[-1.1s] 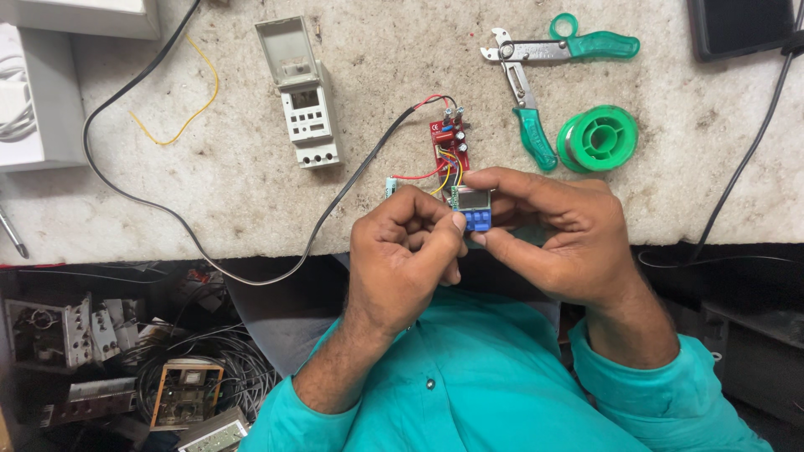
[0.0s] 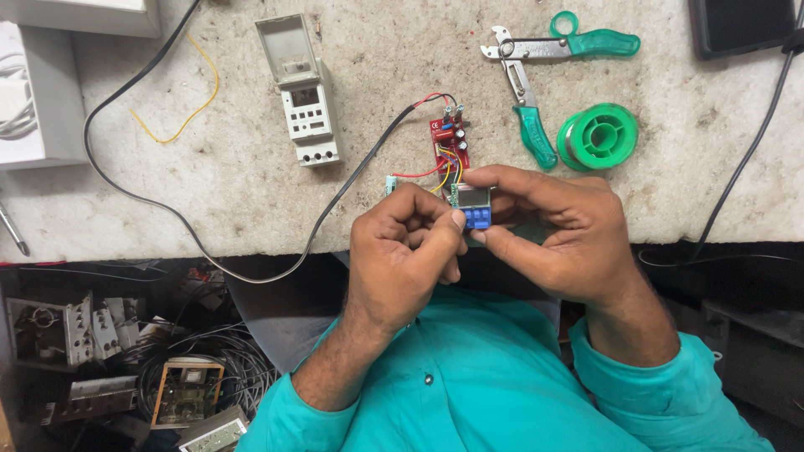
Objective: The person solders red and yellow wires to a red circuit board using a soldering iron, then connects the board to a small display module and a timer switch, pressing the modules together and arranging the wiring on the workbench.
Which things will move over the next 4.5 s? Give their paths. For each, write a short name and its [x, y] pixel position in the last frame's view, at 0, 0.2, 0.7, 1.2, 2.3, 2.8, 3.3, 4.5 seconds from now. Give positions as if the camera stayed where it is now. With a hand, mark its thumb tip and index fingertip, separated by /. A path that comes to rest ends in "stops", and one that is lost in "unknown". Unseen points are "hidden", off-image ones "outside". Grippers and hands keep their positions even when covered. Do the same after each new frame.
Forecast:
left hand: [457, 218]/[452, 227] [457, 217]/[452, 225] [458, 217]/[453, 225] [456, 218]/[453, 227] [448, 224]/[452, 227] [467, 237]/[455, 221] [467, 222]/[454, 220] [457, 237]/[453, 221]

